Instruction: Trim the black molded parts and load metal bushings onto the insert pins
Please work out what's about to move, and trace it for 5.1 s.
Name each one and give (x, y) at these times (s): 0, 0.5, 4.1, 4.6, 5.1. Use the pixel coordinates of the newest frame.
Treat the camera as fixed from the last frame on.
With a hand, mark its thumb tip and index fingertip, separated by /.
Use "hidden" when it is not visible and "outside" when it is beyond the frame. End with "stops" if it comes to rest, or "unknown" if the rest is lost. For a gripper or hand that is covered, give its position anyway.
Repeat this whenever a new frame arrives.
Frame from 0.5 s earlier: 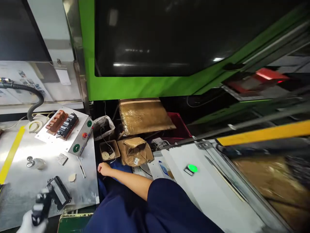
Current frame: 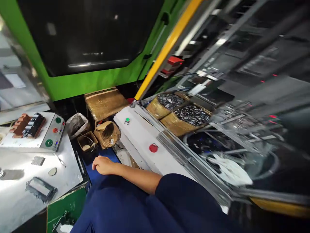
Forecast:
right hand: (96, 167)/(93, 170) (178, 157)/(178, 151) (206, 76)/(204, 72) (177, 109)/(172, 105) (175, 104)/(171, 105)

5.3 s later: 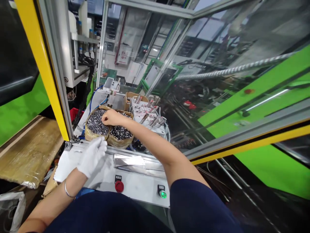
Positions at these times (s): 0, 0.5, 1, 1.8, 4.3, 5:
left hand: (101, 140)/(102, 139) (119, 139)/(125, 136) (122, 141)/(128, 140) (120, 142)/(126, 139) (80, 130)/(83, 122) (83, 131)/(87, 122)
right hand: (105, 121)/(103, 124) (126, 136)/(125, 140) (157, 117)/(159, 120) (161, 118)/(158, 117) (141, 103)/(141, 106) (120, 109)/(118, 109)

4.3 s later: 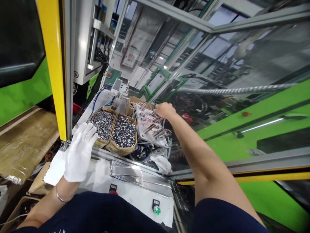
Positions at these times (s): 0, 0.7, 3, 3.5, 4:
right hand: (146, 110)/(146, 113) (124, 113)/(122, 113) (127, 129)/(125, 130) unknown

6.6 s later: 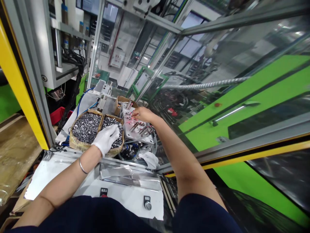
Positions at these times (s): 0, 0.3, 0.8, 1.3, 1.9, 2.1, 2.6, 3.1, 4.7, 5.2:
left hand: (115, 127)/(116, 125) (115, 124)/(117, 127) (119, 123)/(118, 127) (117, 127)/(120, 129) (122, 124)/(124, 126) (120, 127)/(121, 125) (122, 127)/(121, 126) (123, 120)/(122, 130) unknown
right hand: (133, 117)/(131, 118) (133, 118)/(132, 119) (124, 120)/(123, 121) unknown

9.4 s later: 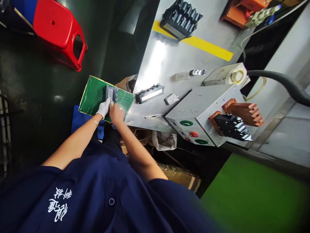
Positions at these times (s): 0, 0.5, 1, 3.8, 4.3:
black molded plastic part: (111, 97) (121, 100) (124, 100) (193, 184) hidden
slim metal trimming knife: (153, 116) (153, 116) (153, 116) (157, 130) (175, 135)
small beige pad: hidden (153, 103) (163, 102) (163, 102) hidden
folded grey wiping cloth: (171, 100) (171, 100) (204, 78) (189, 94) (189, 94)
left hand: (110, 97)/(111, 104) (109, 95)/(111, 102) (109, 96)/(109, 104) (130, 125)/(139, 122) (132, 142)/(139, 116)
right hand: (110, 105)/(114, 106) (155, 100)/(157, 101) (194, 82)/(203, 77) (151, 128)/(143, 121) (182, 146)/(166, 125)

